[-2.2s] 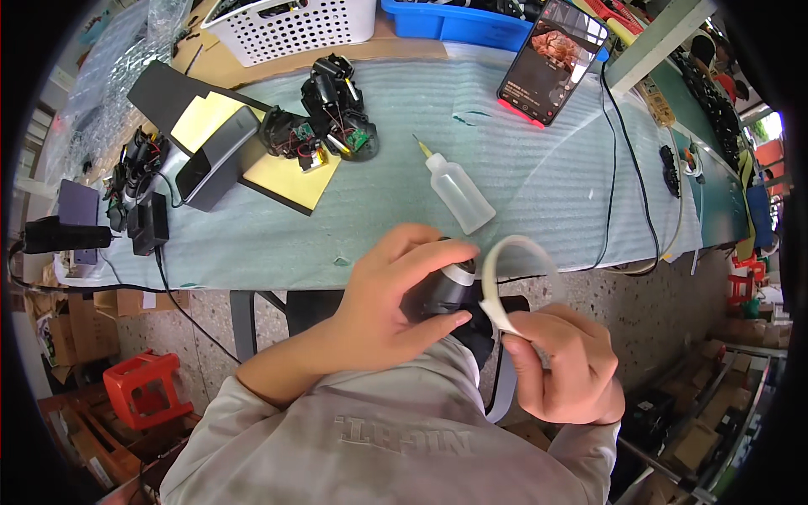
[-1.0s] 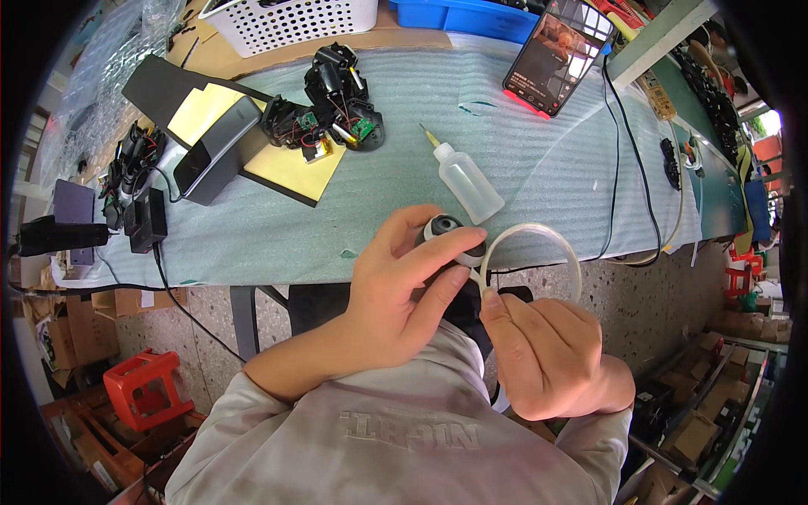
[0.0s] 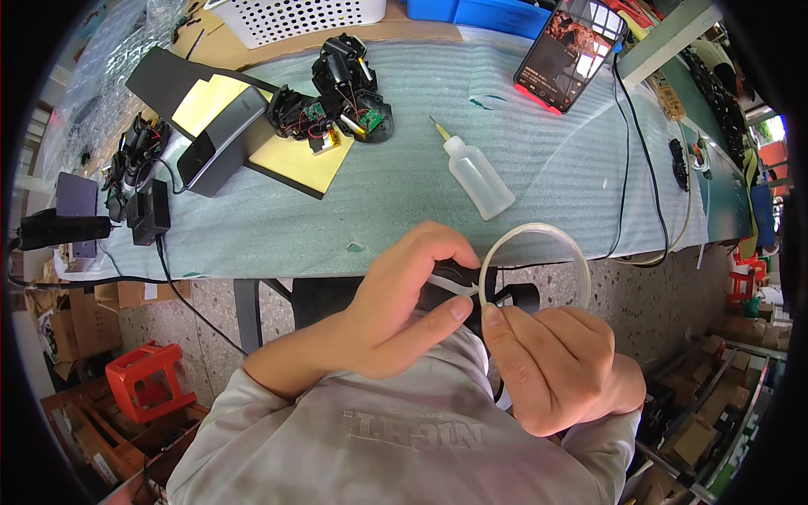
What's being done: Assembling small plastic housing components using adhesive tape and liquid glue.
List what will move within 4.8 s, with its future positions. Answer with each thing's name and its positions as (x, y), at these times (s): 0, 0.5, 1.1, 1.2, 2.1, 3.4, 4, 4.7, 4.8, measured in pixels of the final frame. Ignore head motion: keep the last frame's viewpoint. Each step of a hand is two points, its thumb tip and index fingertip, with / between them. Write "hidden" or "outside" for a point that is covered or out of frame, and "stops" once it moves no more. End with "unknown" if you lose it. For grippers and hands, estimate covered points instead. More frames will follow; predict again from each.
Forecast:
black plastic housing with white tape band: (448, 280) (440, 269) (449, 265) (449, 266) (466, 270) (423, 319) (418, 301) (409, 313) (406, 314)
roll of white tape: (535, 275) (529, 273) (530, 275) (533, 272) (546, 283) (530, 294) (521, 276) (500, 278) (501, 281)
left hand: (460, 304)/(471, 262) (456, 284)/(459, 249) (446, 273)/(458, 225) (448, 277)/(460, 230) (454, 283)/(469, 241) (417, 340)/(428, 266) (435, 338)/(439, 271) (397, 319)/(420, 271) (391, 322)/(417, 275)
right hand: (510, 351)/(502, 312) (503, 342)/(499, 308) (504, 347)/(496, 315) (505, 343)/(497, 311) (505, 336)/(500, 310) (470, 361)/(466, 349) (483, 346)/(462, 327) (461, 352)/(460, 331) (463, 350)/(459, 328)

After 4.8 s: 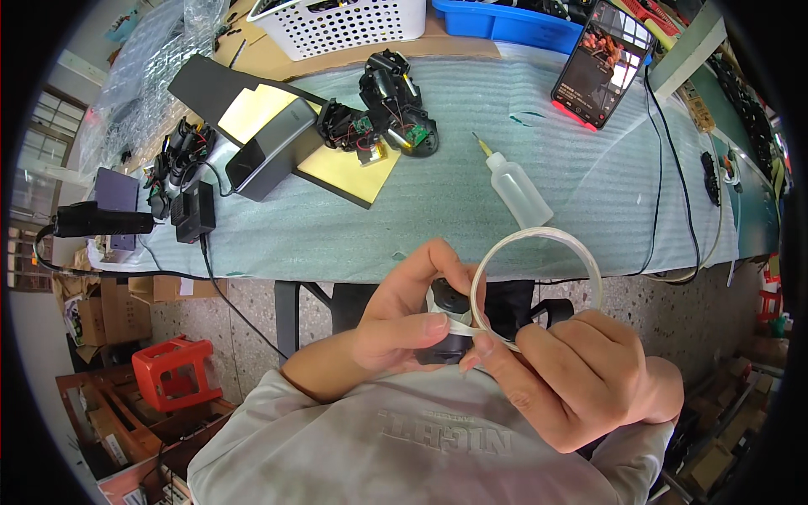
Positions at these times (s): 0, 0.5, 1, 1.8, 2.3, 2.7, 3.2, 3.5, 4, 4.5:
black plastic housing with white tape band: (448, 319) (439, 341) (435, 356) (487, 310) (495, 356) (461, 371) (380, 316) (443, 318) (485, 316) (502, 315)
roll of white tape: (538, 292) (541, 296) (537, 294) (551, 284) (565, 327) (651, 288) (618, 179) (605, 204) stops
left hand: (435, 325)/(460, 284) (413, 352)/(448, 304) (419, 418)/(471, 314) (512, 346)/(528, 280) (502, 386)/(574, 302) (456, 417)/(537, 338) (383, 312)/(387, 238) (447, 316)/(465, 261) (441, 345)/(500, 224) (495, 343)/(505, 289)
right hand: (498, 357)/(497, 334) (497, 359)/(497, 337) (488, 353)/(501, 346) (519, 319)/(544, 331) (526, 364)/(557, 369) (620, 305)/(630, 307) (600, 208)/(600, 160) (589, 219)/(605, 194) (458, 325)/(496, 307) (493, 326)/(516, 306)

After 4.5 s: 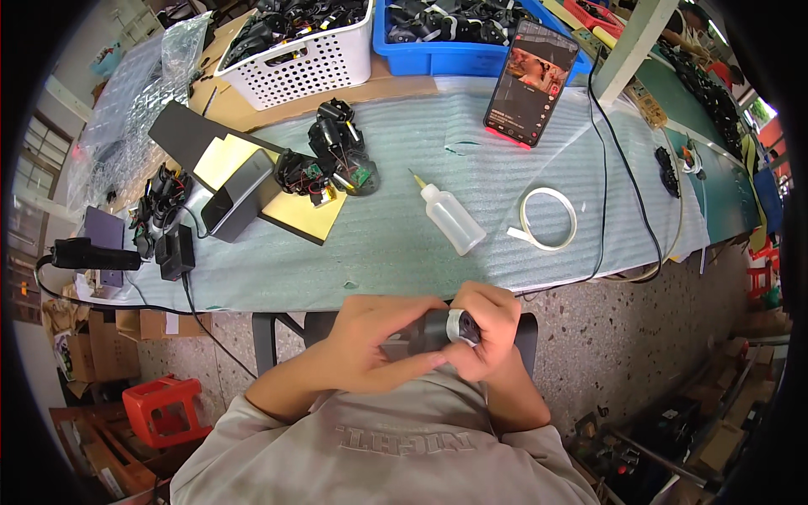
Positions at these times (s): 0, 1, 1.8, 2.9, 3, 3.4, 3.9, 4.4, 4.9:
black plastic housing with white tape band: (442, 330) (452, 317) outside hidden hidden hidden hidden hidden hidden
clear needle-tip glue bottle: (452, 220) (452, 220) (452, 220) (446, 216) (458, 212) (483, 217) (511, 236) (538, 219) (475, 211)
black two-part plastic housing with circuit board: (336, 146) (336, 146) (336, 146) (336, 146) (336, 146) (360, 154) (351, 128) (420, 240) (419, 228)
left hand: (439, 356)/(442, 306) (441, 348)/(461, 292) outside (330, 198)/(332, 182) (339, 174)/(350, 155) (354, 175)/(363, 166) (339, 109)/(336, 97) (400, 246)/(418, 196) (403, 254)/(430, 195)
right hand: (431, 339)/(457, 321) (460, 331)/(476, 312) (566, 251)/(564, 270) (444, 229)/(466, 189) (452, 228)/(471, 190) (471, 227)/(498, 197) (482, 248)/(533, 232) (509, 242)/(564, 198) (461, 245)/(491, 191)

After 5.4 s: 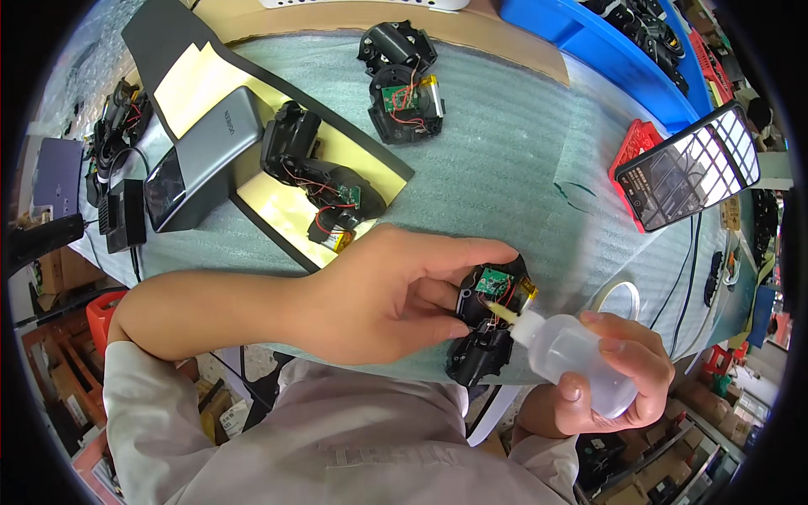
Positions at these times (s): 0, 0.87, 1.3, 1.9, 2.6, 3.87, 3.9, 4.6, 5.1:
clear needle-tip glue bottle: (576, 361) (574, 361) (570, 374) (618, 382) (594, 375) (602, 376) (600, 377) (559, 375) (571, 268)
left hand: (449, 333)/(513, 251) (444, 334)/(510, 249) (446, 332)/(511, 248) (437, 332)/(511, 244) (427, 331)/(505, 244) (426, 334)/(507, 246) (427, 335)/(506, 246) (441, 337)/(511, 248) (438, 324)/(510, 241)
right hand: (537, 373)/(608, 347) (529, 378)/(605, 349) (533, 402)/(597, 361) (587, 409)/(647, 371) (566, 408)/(621, 364) (560, 398)/(626, 369) (558, 399)/(623, 370) (517, 402)/(587, 377) (559, 281)/(592, 257)

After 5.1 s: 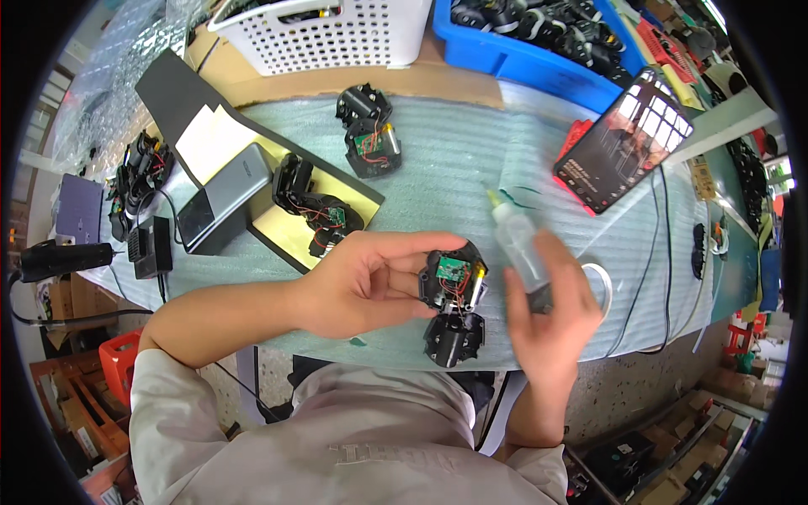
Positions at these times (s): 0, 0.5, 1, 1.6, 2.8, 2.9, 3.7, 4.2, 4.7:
black two-part plastic housing with circuit board: (453, 303) (497, 391) (478, 433) (467, 422) (444, 415) (449, 412) (435, 432) (428, 430) (473, 369)
left hand: (416, 314)/(465, 239) (443, 416)/(474, 288) (439, 436)/(459, 384) (421, 442)/(449, 414) (414, 434)/(445, 393) (419, 430)/(449, 387) (408, 442)/(427, 418) (404, 446)/(424, 415) (443, 396)/(462, 347)
right hand: (521, 271)/(544, 243) (418, 425)/(582, 410) (432, 461)/(536, 455) (430, 442)/(496, 404) (435, 433)/(473, 395) (437, 431)/(479, 396) (427, 444)/(462, 417) (419, 439)/(457, 415) (452, 399)/(480, 368)

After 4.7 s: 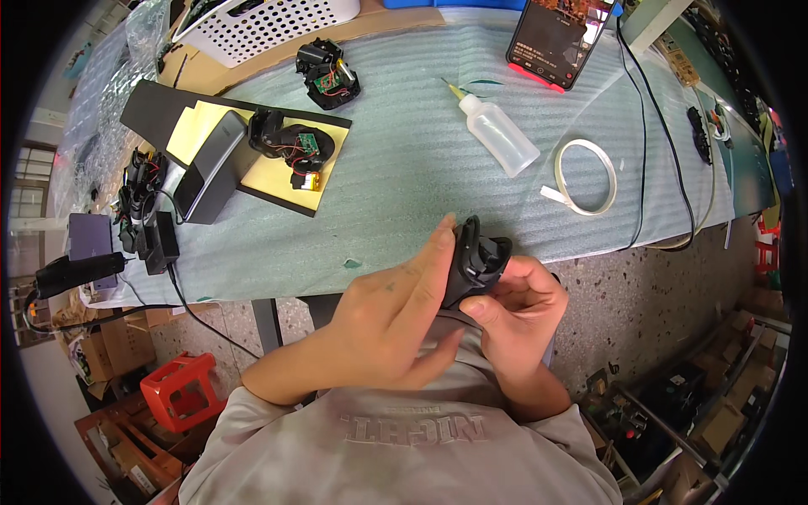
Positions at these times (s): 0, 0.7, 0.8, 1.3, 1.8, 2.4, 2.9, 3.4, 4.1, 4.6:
black two-part plastic housing with circuit board: (475, 263) (451, 285) (457, 298) (452, 325) (455, 329) (448, 311) (447, 318) (457, 329) (452, 318) (439, 302)
left hand: (453, 306)/(449, 229) (443, 317)/(458, 247) (445, 328)/(462, 253) (416, 337)/(456, 280) (416, 354)/(449, 285) (455, 359)/(441, 268) (463, 344)/(446, 274) (429, 355)/(470, 284) (408, 348)/(444, 263) (394, 328)/(419, 244)
right hand: (461, 305)/(484, 262) (481, 295)/(500, 275) (471, 315)/(481, 299) (457, 344)/(472, 317) (459, 352)/(469, 323) (447, 338)/(472, 292) (456, 338)/(475, 292) (446, 350)/(484, 293) (454, 344)/(487, 302) (427, 346)/(459, 288)

